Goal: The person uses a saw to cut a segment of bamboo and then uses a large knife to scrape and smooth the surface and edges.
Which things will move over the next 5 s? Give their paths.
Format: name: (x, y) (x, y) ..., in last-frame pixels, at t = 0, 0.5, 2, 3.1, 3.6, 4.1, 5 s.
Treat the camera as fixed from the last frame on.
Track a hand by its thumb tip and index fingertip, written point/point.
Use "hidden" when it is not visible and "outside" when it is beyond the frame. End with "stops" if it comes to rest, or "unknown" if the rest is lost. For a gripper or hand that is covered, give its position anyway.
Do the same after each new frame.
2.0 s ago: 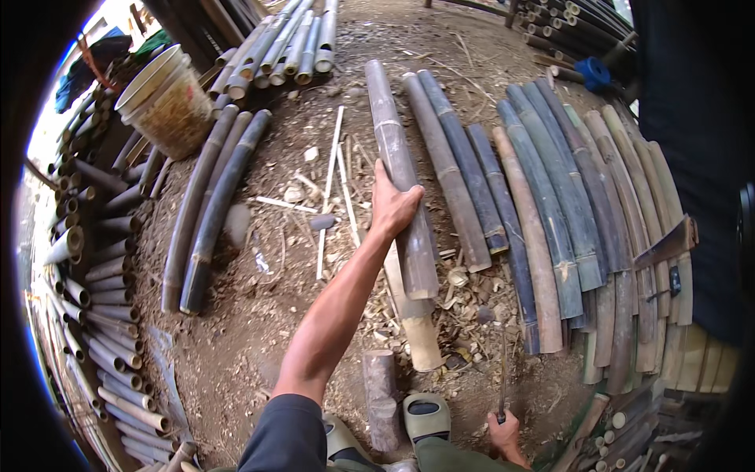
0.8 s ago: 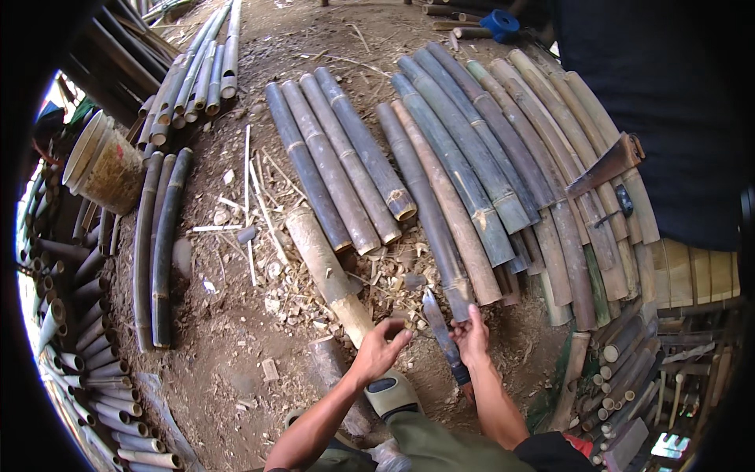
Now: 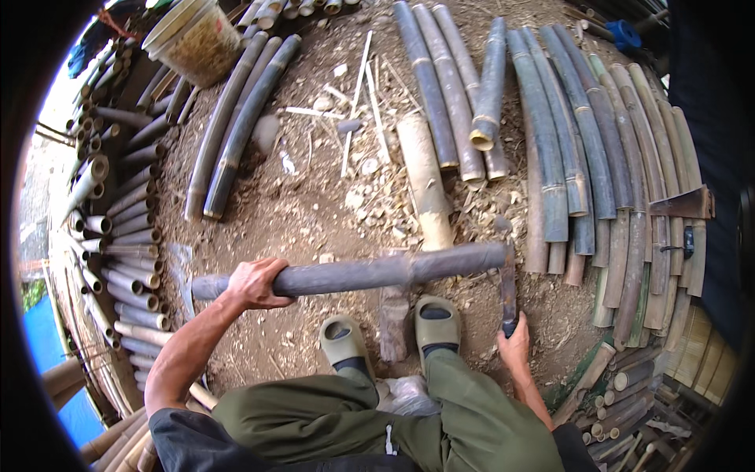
dark purple-gray bamboo segment: (348, 275) (296, 297) (295, 297) (295, 300) (297, 290) stops
large knife with dark handle: (508, 289) (473, 291) (400, 289) (399, 287) (386, 282) (385, 285) (397, 288)
left hand: (291, 299)/(285, 268) (274, 308)/(276, 281) (324, 309)/(325, 293) (321, 306)/(322, 286) (308, 307)/(315, 284) (310, 308)/(316, 284) (311, 288)/(315, 275)
right hand: (502, 332)/(523, 310) (486, 345)/(495, 327) (429, 322)/(436, 310) (429, 312)/(437, 302) (419, 324)/(427, 310) (412, 330)/(424, 314) (425, 325)/(434, 314)

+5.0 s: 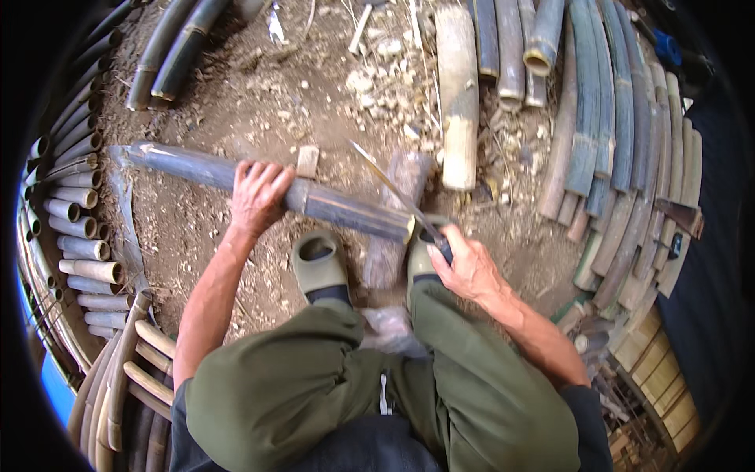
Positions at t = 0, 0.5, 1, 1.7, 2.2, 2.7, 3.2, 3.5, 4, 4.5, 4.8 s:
dark purple-gray bamboo segment: (267, 185) (265, 192) (270, 203) (267, 207) (267, 207) (270, 209) (267, 205) (268, 188) stops
large knife with dark handle: (401, 198) (412, 211) (395, 191) (393, 187) (391, 201) (408, 196) (410, 199) (375, 189) (408, 199) (401, 171) (409, 189)
left hand: (281, 188)/(288, 171) (278, 216)/(290, 178) (289, 229)/(292, 204) (290, 228)/(286, 204) (287, 222)/(289, 198) (289, 213)/(289, 189) (274, 229)/(298, 191) (271, 205)/(294, 175) (279, 195)/(289, 174) (278, 186)/(286, 171) (283, 207)/(294, 169)
right hand: (431, 251)/(441, 237) (442, 256)/(452, 242) (431, 266)/(445, 247) (425, 253)/(436, 231) (430, 247)/(440, 232) (434, 236)/(444, 224) (441, 242)/(450, 231) (422, 260)/(434, 240) (435, 244)/(444, 235) (427, 242)/(439, 231) (434, 242)/(443, 228)

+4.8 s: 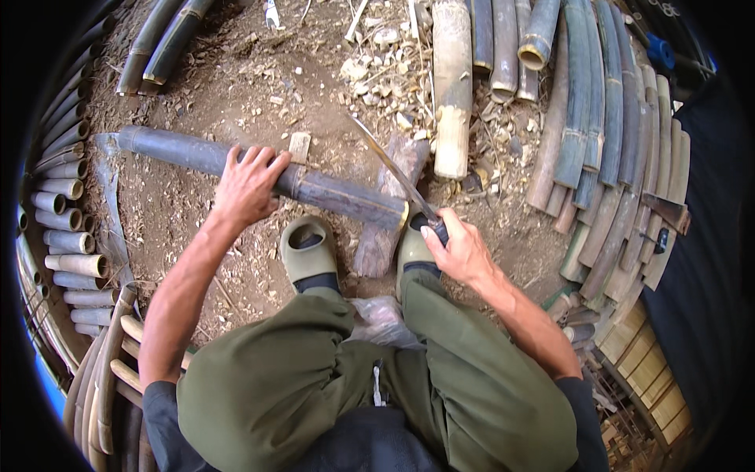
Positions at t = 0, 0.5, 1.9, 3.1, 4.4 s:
dark purple-gray bamboo segment: (260, 172) (255, 175) (249, 161) (519, 346) (539, 357)
large knife with dark handle: (401, 177) (389, 158) (526, 222) (505, 209) (460, 215)
left hand: (271, 195)/(283, 156) (267, 189)/(273, 166) (193, 134)/(202, 130) outside/(457, 459) outside/(486, 455)
right hand: (426, 231)/(435, 217) (418, 239)/(430, 220) (504, 277)/(504, 277) (501, 283)/(510, 271) (483, 269)/(494, 266)

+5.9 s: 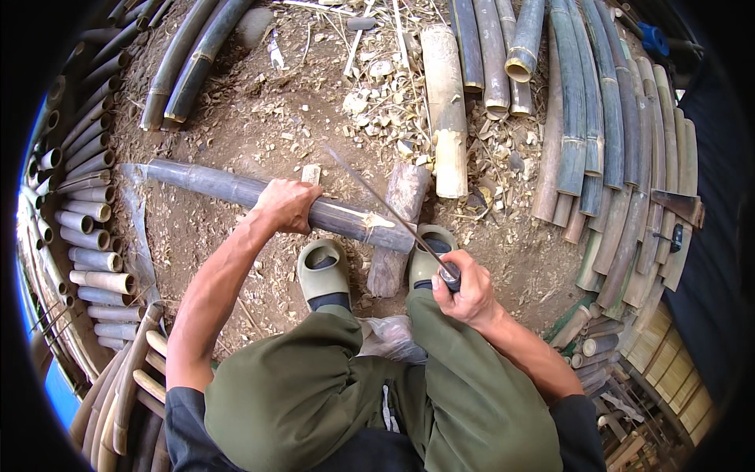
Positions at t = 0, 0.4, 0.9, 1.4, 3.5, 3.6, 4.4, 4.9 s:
large knife with dark handle: (392, 212) (389, 212) (408, 209) (399, 186) (411, 207) (401, 182) (410, 159) (406, 208)
left hand: (301, 223)/(307, 202) (305, 223)/(311, 201) (311, 214)/(314, 192) (305, 209)/(313, 193) (312, 228)/(320, 197) (308, 221)/(315, 198) (315, 234)/(324, 197) (315, 219)/(324, 199)
right hand: (430, 277)/(443, 257) (429, 261)/(440, 244) (434, 244)/(445, 235) (427, 261)/(439, 243) (437, 254)/(443, 240) (430, 250)/(438, 233) (432, 247)/(443, 231) (436, 249)/(447, 238)

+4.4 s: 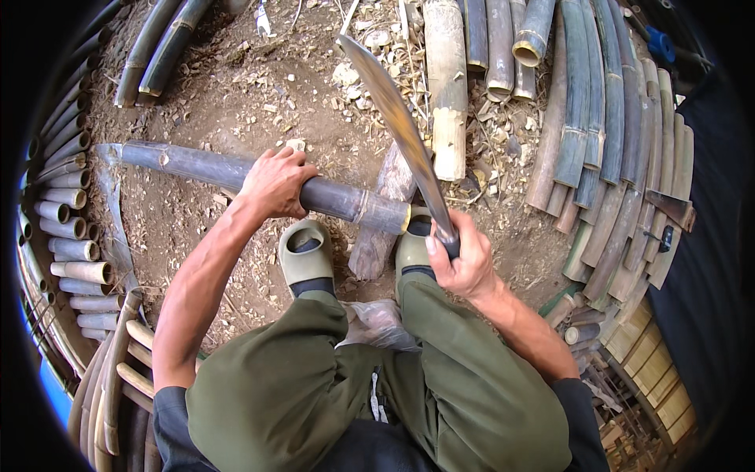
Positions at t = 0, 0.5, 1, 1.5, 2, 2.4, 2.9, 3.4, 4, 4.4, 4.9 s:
dark purple-gray bamboo segment: (265, 182) (266, 181) (265, 178) (266, 180) (266, 180) (267, 176) (267, 181) (248, 179) (411, 305) (418, 292) (426, 290)
large knife with dark handle: (407, 139) (398, 191) (396, 171) (418, 165) (405, 190) (404, 184) (406, 173) (476, 200) (488, 201) (435, 231) (450, 214)
left hand: (298, 215)/(309, 175) (299, 199)/(309, 178) (299, 190)/(309, 170) (301, 187)/(311, 173) (299, 208)/(309, 171) (302, 187)/(311, 170) (302, 187)/(310, 168) (215, 185)/(229, 158) (422, 345)/(399, 268) (428, 331)/(407, 271) (431, 330)/(413, 277)
right hand: (426, 236)/(439, 219) (428, 237)/(440, 225) (424, 237)/(435, 223) (426, 237)/(438, 221) (431, 236)/(441, 223) (433, 233)/(444, 223) (430, 241)/(442, 225) (479, 257)/(490, 248) (495, 257)/(488, 261) (468, 258)/(469, 258) (472, 244)/(472, 251)

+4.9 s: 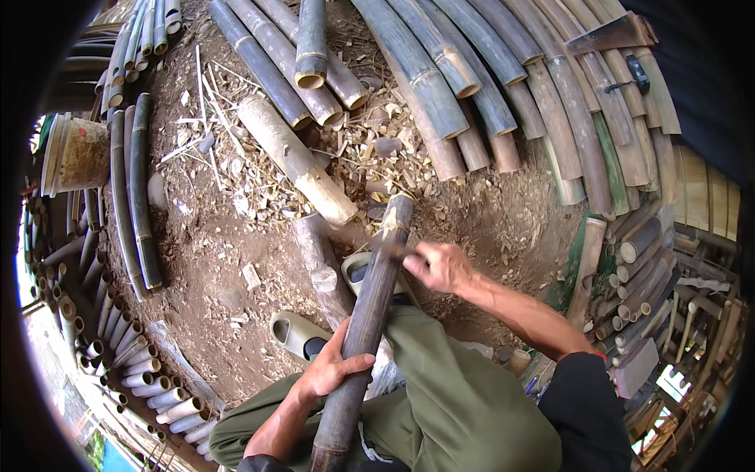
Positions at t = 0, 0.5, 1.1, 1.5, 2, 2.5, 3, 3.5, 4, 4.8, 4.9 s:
dark purple-gray bamboo segment: (367, 326) (361, 325) (359, 320) (355, 324) (352, 321) (353, 321) (354, 320) (355, 320) (354, 319) (348, 318) (345, 318)
large knife with dark handle: (377, 243) (376, 233) (365, 253) (375, 223) (372, 219) (367, 197) (386, 191) (386, 200) (376, 218) (373, 186) (359, 236)
left hand: (375, 360)/(361, 318) (357, 354)/(368, 333) (346, 341)/(358, 330) (339, 337)/(358, 340) (331, 333)/(356, 338) (337, 332)/(355, 320) (332, 330)/(362, 337) (333, 331)/(365, 337) (332, 326)/(360, 332) (323, 319)/(368, 323) (320, 320)/(366, 323)
right hand: (410, 256)/(429, 255) (409, 247)/(422, 246) (400, 262)/(416, 256) (408, 236)/(425, 246) (403, 238)/(417, 244) (404, 233)/(421, 242) (401, 239)/(422, 244) (407, 244)/(426, 248) (397, 250)/(414, 249) (399, 234)/(416, 239) (396, 245)/(412, 246)

